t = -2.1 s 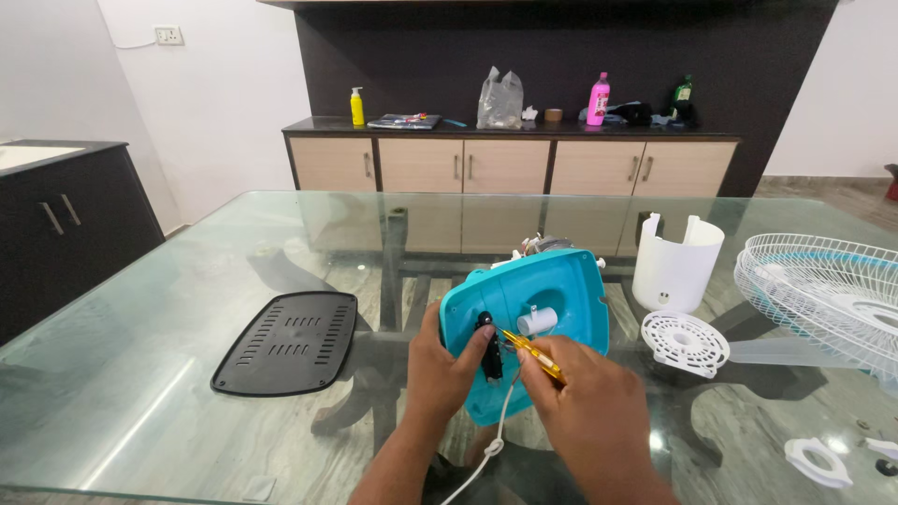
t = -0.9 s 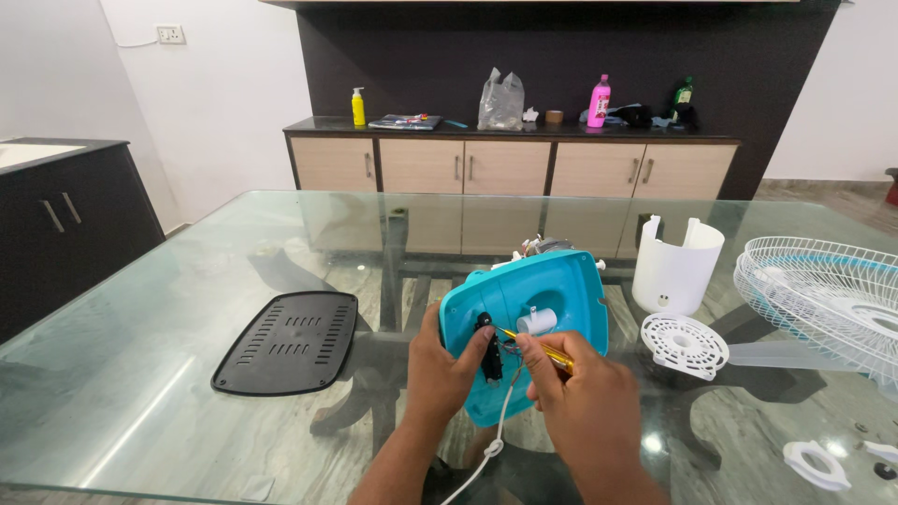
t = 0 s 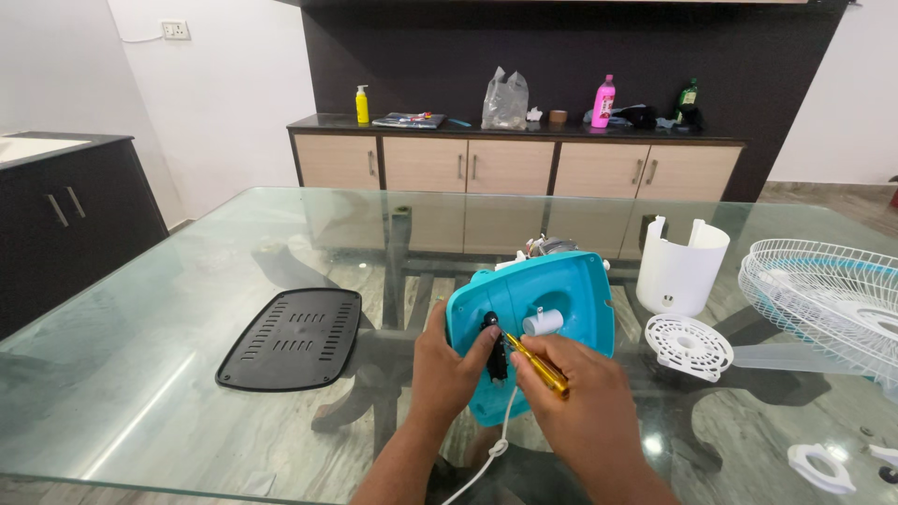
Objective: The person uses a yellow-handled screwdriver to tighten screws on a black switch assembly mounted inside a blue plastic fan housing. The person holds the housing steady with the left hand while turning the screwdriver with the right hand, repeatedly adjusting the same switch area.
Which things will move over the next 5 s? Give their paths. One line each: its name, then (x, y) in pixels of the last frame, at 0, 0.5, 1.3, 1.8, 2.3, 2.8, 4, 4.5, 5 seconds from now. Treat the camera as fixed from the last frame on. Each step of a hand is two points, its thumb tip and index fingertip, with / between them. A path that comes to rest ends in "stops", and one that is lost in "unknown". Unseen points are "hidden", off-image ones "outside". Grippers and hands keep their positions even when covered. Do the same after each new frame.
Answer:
yellow-handled screwdriver: (532, 359) (531, 358) (530, 357) (534, 355) (535, 345) (539, 345) (537, 341) stops
right hand: (514, 361)/(526, 339) (518, 356)/(527, 343) (520, 364)/(527, 340) (524, 356)/(529, 336) (516, 331)/(524, 344) (531, 347)/(544, 337) (540, 347)/(555, 345) (533, 358)/(541, 336) (533, 359)/(542, 324)

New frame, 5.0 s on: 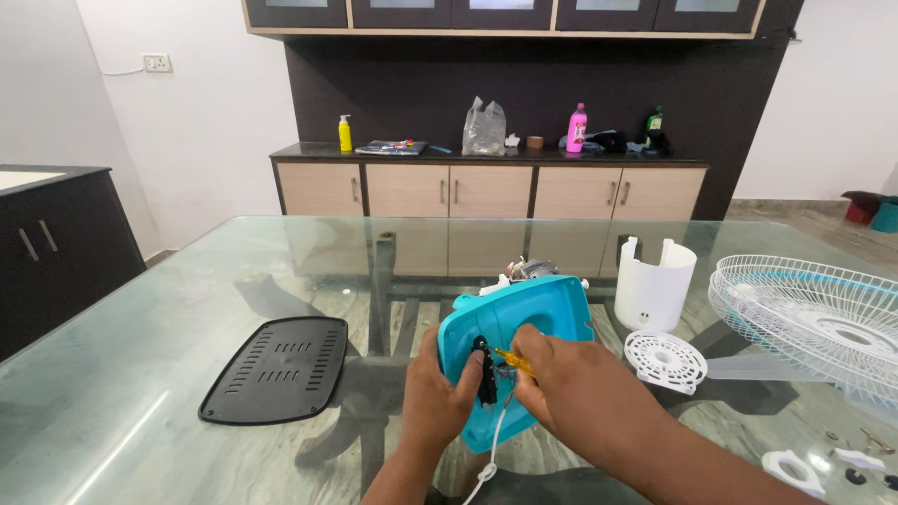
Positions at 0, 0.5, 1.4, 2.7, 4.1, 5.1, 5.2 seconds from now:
right hand: (515, 384)/(523, 350) (512, 381)/(526, 350) (516, 381)/(517, 355) (522, 365)/(533, 361) (540, 379)/(528, 361) (516, 364)/(514, 370) (514, 366)/(518, 363)

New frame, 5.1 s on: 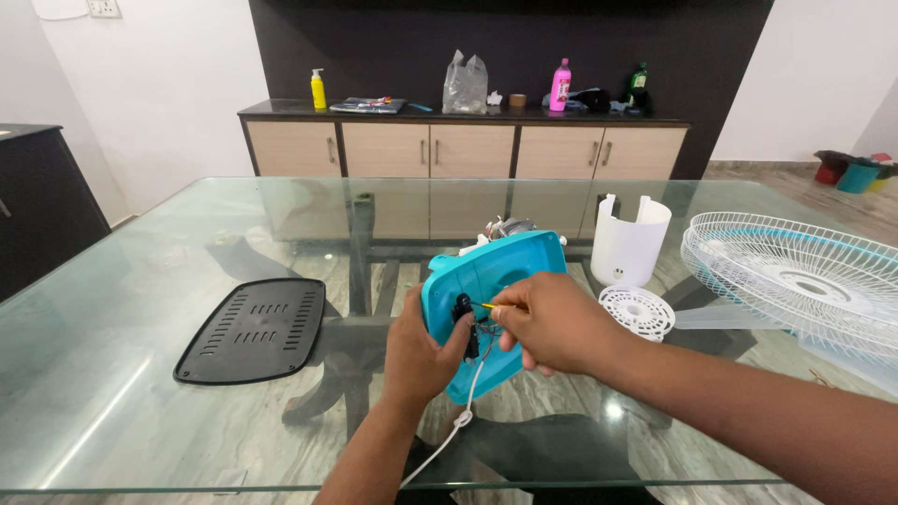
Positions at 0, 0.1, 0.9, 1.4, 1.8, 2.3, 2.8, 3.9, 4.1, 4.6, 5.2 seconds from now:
right hand: (497, 316)/(495, 322) (495, 317)/(499, 315) (499, 318)/(506, 305) (492, 321)/(502, 320) (504, 331)/(510, 309) (495, 310)/(491, 323) (524, 342)/(506, 316) (517, 340)/(497, 300) (505, 332)/(512, 333) (491, 309)/(492, 319) (512, 339)/(493, 305)

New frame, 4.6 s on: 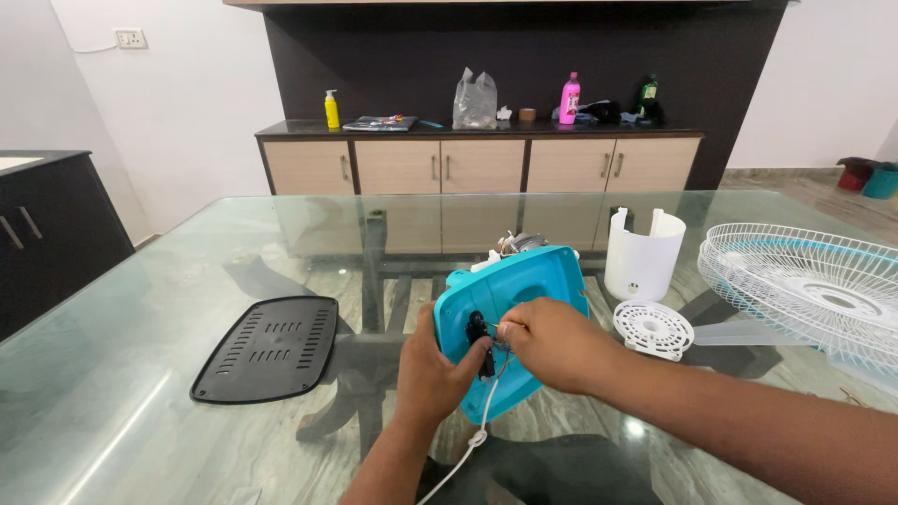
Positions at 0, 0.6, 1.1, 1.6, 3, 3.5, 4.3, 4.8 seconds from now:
yellow-handled screwdriver: (502, 328) (500, 330) (496, 331) (505, 330) (868, 458) (883, 486) outside (778, 451)
blue plastic fan housing: (511, 323) (507, 326) (509, 325) (511, 321) (457, 326) (483, 336) (484, 342) (531, 353)
left hand: (486, 341)/(452, 308) (484, 346)/(448, 312) (485, 346)/(451, 312) (486, 343)/(450, 310) (424, 375)/(412, 370) (433, 372)/(429, 360) (435, 361)/(400, 334) (477, 370)/(438, 329)
right hand: (500, 329)/(501, 338) (522, 359)/(502, 325) (522, 357)/(503, 326) (500, 338)/(501, 341) (854, 459)/(843, 431) (867, 481)/(862, 457) outside unknown

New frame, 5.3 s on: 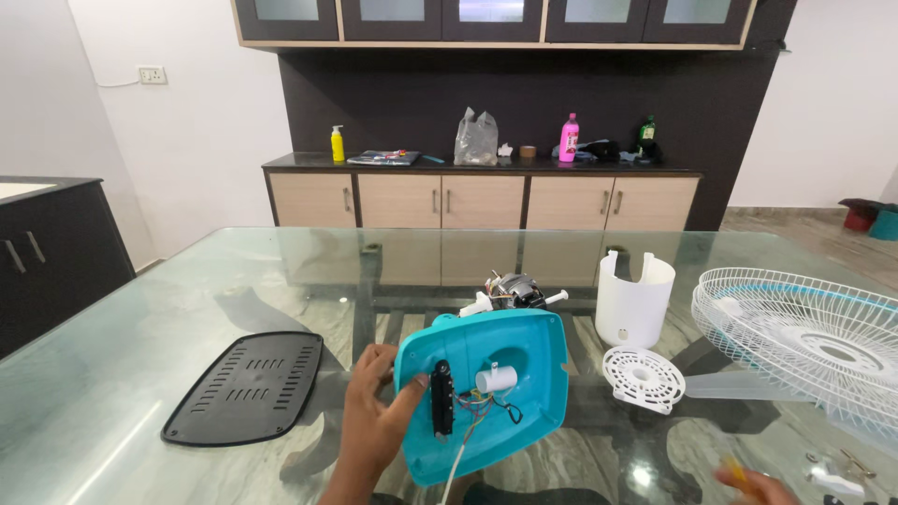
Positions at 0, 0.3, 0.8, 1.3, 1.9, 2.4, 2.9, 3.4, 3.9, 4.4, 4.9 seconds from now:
yellow-handled screwdriver: (574, 434) (502, 416) (455, 393) (456, 397) (443, 385) (449, 388) (440, 386) (450, 390) (456, 400) (448, 396) (453, 387)
blue plastic fan housing: (481, 391) (459, 394) (460, 381) (460, 379) (459, 377) (462, 380) stops
left hand: (422, 381)/(414, 354) (399, 383)/(417, 354) (406, 381)/(415, 379) (410, 380)/(412, 383) (411, 378)/(409, 383) (412, 381)/(413, 385) (413, 382)/(413, 386) (412, 383)/(412, 385) (413, 382)/(412, 387) (415, 385)/(415, 382) (419, 384)/(418, 376)

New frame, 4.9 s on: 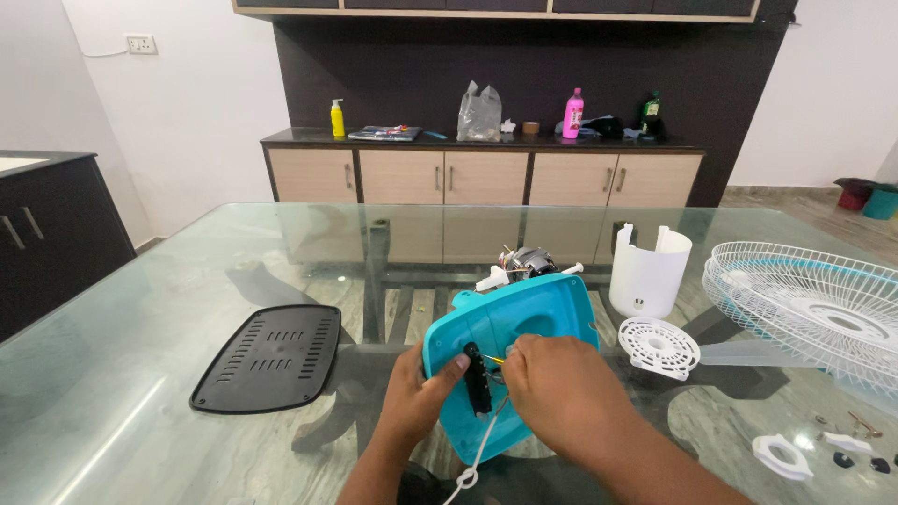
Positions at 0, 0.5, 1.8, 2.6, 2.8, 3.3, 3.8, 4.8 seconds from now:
left hand: (463, 359)/(460, 352) (464, 358)/(463, 351) (464, 357)/(460, 350) (463, 357)/(461, 347) (464, 360)/(460, 349) (463, 358)/(462, 345) (465, 359)/(463, 351) (447, 350)/(455, 353)
right hand: (509, 356)/(524, 379) (488, 382)/(494, 372) (499, 382)/(500, 365) (501, 371)/(492, 370) (496, 384)/(489, 362) (504, 362)/(518, 375) (498, 383)/(490, 361) (465, 358)/(479, 348)

